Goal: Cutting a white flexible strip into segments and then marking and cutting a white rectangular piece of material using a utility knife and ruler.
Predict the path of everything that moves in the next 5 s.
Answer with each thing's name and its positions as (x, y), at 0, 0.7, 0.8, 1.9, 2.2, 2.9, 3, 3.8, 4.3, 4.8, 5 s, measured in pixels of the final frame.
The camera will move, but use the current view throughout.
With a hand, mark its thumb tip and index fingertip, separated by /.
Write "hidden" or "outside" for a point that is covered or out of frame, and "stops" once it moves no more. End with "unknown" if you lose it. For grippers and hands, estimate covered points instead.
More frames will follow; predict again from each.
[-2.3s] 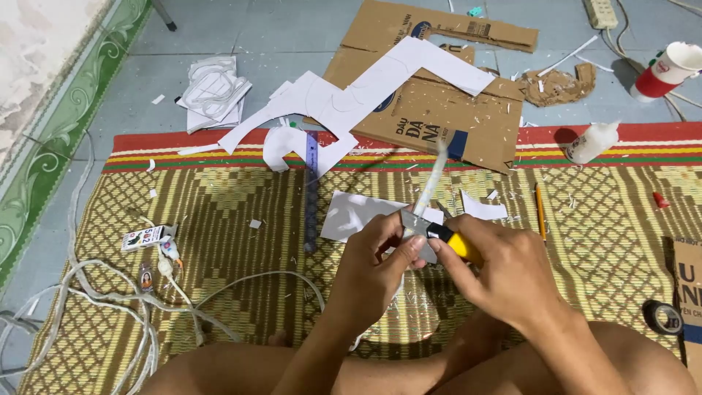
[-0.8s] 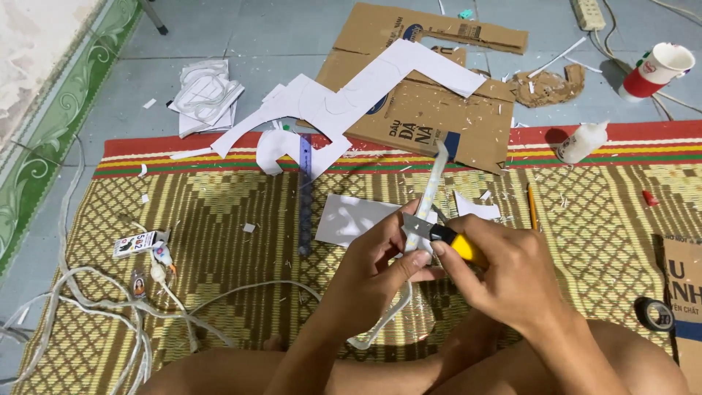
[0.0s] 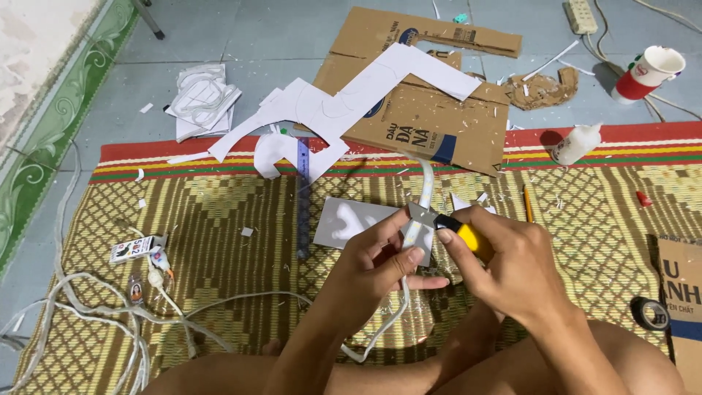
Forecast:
yellow and black utility knife: (461, 230) (502, 196) (490, 209) (444, 236) (440, 237) (448, 224) (445, 230) (435, 234) (433, 231) (522, 185) (554, 167)
white flexible strip: (411, 237) (409, 250) (411, 249) (414, 215) (414, 215) (408, 221) (404, 222) (407, 214) (404, 212) (372, 212) (374, 211)
left hand: (415, 254)/(414, 214) (413, 269)/(419, 215) (413, 271)/(425, 219) (407, 237)/(421, 261) (410, 239)/(416, 259) (404, 240)/(421, 232) (402, 237)/(418, 237) (404, 238)/(414, 244) (403, 238)/(414, 229) (367, 237)/(378, 216) (373, 228)/(389, 215)
right hand: (449, 234)/(455, 230) (504, 207)/(494, 219) (491, 219)/(481, 227) (433, 237)/(444, 232) (428, 241)/(443, 242) (437, 224)/(450, 220) (436, 231)/(446, 233) (427, 237)/(441, 236) (425, 233)/(439, 229) (508, 180)/(510, 194) (552, 171)/(543, 183)

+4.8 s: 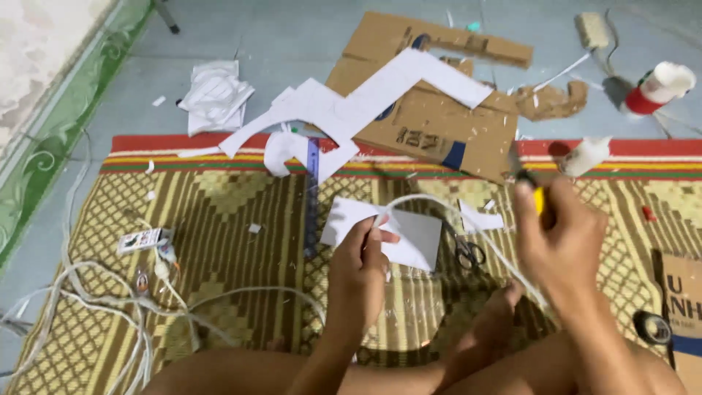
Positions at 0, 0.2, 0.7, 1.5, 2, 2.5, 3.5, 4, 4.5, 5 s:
yellow and black utility knife: (535, 195) (568, 179) (441, 242) (445, 246) (462, 245) (447, 250) (486, 244) (464, 208) (521, 182) (612, 190)
white flexible strip: (384, 215) (386, 214) (410, 216) (418, 219) (416, 229) (420, 223) (409, 216) (383, 79) (285, 185) (335, 208)
left hand: (378, 239)/(389, 219) (384, 231)/(400, 219) (409, 239)/(425, 212) (417, 248)/(434, 226) (414, 248)/(432, 227) (417, 245)/(437, 219) (377, 165)/(386, 161) (333, 63)/(333, 62) (9, 171)/(23, 128) (134, 207)/(139, 193)
right hand: (521, 190)/(522, 204) (566, 183)/(556, 195) (430, 244)/(436, 236) (436, 249)/(438, 243) (450, 243)/(452, 235) (439, 253)/(445, 246) (436, 253)/(444, 226) (429, 213)/(436, 207) (492, 182)/(497, 169) (557, 196)/(586, 185)

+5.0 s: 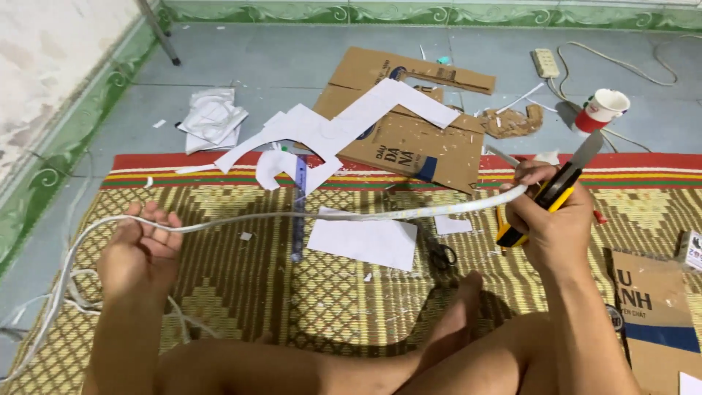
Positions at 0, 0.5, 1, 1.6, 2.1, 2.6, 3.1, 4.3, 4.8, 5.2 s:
yellow and black utility knife: (551, 192) (474, 212) (509, 215) (474, 234) (470, 235) (460, 228) (442, 244) (451, 225) (437, 240) (440, 237)
white flexible strip: (318, 215) (351, 278) (377, 239) (431, 248) (423, 252) (408, 221) (414, 217) (407, 230) (413, 220) (413, 221)
left hand: (128, 220)/(134, 206) (328, 267)/(341, 233) (372, 251)/(392, 259) (425, 248)/(418, 269) (413, 256)/(425, 268) (404, 232)/(420, 238) (409, 236)/(410, 257) (403, 241)/(417, 241) (403, 235)/(408, 254) (402, 240)/(409, 247)
right hand: (509, 199)/(529, 188) (439, 228)/(451, 227) (472, 233)/(474, 210) (445, 255)/(448, 236) (438, 248)/(441, 246) (457, 235)/(451, 220) (436, 248)/(436, 241) (448, 229)/(446, 228) (431, 242)/(438, 237) (434, 237)/(446, 237)

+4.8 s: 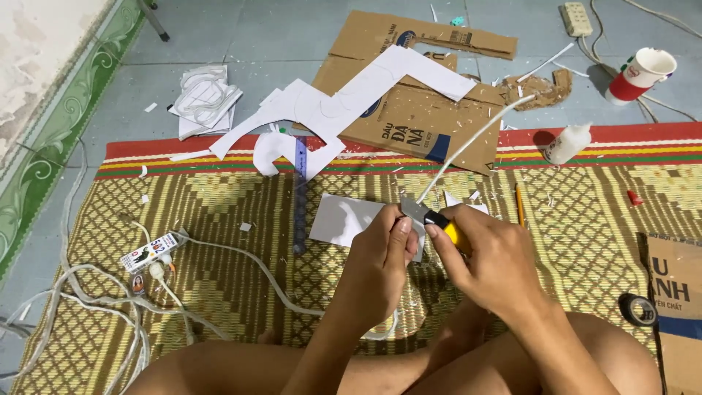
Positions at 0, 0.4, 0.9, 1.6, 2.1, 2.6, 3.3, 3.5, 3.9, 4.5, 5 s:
yellow and black utility knife: (444, 226) (448, 223) (532, 182) (496, 210) (500, 200) (457, 220) (465, 213) (449, 220) (452, 218) (487, 187) (482, 214)
white flexible strip: (417, 205) (417, 206) (380, 232) (434, 250) (433, 203) (431, 197) (401, 208) (421, 194) (422, 194) (416, 217) (439, 223)
left hand: (405, 222)/(412, 242) (405, 228)/(412, 235) (375, 246)/(393, 244) (426, 271)/(433, 271) (432, 216)/(446, 222) (424, 222)/(421, 238) (396, 224)/(411, 202) (409, 224)/(424, 217) (410, 227)/(420, 208) (419, 231)/(431, 219) (446, 250)/(440, 197)
right hand: (437, 228)/(446, 222) (441, 222)/(455, 222) (525, 181)/(517, 175) (503, 177)/(474, 151) (488, 199)/(486, 188) (448, 226)/(455, 207) (456, 216)/(456, 203) (440, 226)/(444, 211) (444, 221)/(451, 207) (486, 195)/(473, 200) (471, 217)/(474, 204)

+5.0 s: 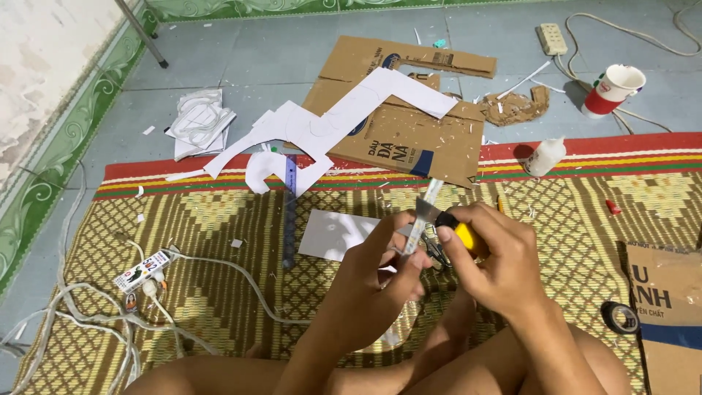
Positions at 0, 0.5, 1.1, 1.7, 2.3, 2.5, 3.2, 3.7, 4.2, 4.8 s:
yellow and black utility knife: (457, 229) (455, 234) (449, 235) (439, 244) (466, 235) (519, 211) (585, 206) (463, 219) stops
white flexible strip: (414, 239) (410, 228) (403, 232) (387, 248) (418, 246) (424, 247) (413, 248) (408, 224) (399, 233) (401, 233)
left hand: (420, 266)/(415, 214) (407, 245)/(421, 216) (394, 248)/(399, 224) (378, 264)/(392, 238) (410, 271)/(413, 272) (426, 279)/(421, 279) (381, 276)/(396, 246) (384, 249)/(390, 218) (390, 248)/(398, 243) (392, 252)/(396, 258)
right hand: (446, 232)/(449, 220) (442, 238)/(447, 226) (439, 238)/(442, 228) (429, 246)/(433, 241) (436, 241)/(422, 224) (500, 189)/(496, 189) (623, 147)/(580, 148) (429, 226)/(423, 209) (422, 224)/(420, 213) (423, 238)/(414, 208)

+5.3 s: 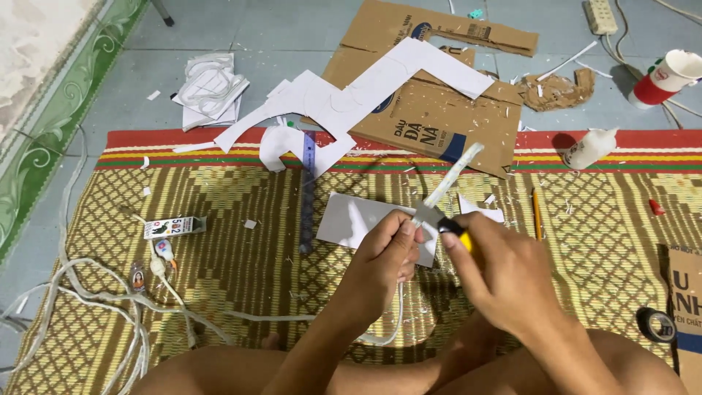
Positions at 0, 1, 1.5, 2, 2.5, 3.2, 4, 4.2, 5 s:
yellow and black utility knife: (456, 232) (440, 239) (454, 233) (447, 236) (447, 243) (463, 237) (457, 234) (443, 240) (549, 180)
white flexible strip: (420, 217) (412, 215) (409, 229) (406, 233) (407, 242) (415, 234) (401, 228) (409, 217) (399, 233)
left hand: (410, 227)/(421, 244) (404, 231)/(406, 246) (401, 235)/(402, 251) (398, 238)/(396, 256) (405, 243)/(395, 262) (406, 234)/(394, 262) (388, 220)/(407, 240) (395, 223)/(406, 244) (388, 231)/(395, 261)
right hand: (452, 236)/(457, 228) (437, 246)/(454, 251) (453, 236)/(458, 227) (443, 240)/(459, 241) (442, 247)/(460, 247) (456, 239)/(477, 239) (450, 237)/(456, 230) (440, 244)/(453, 247) (543, 180)/(542, 191)

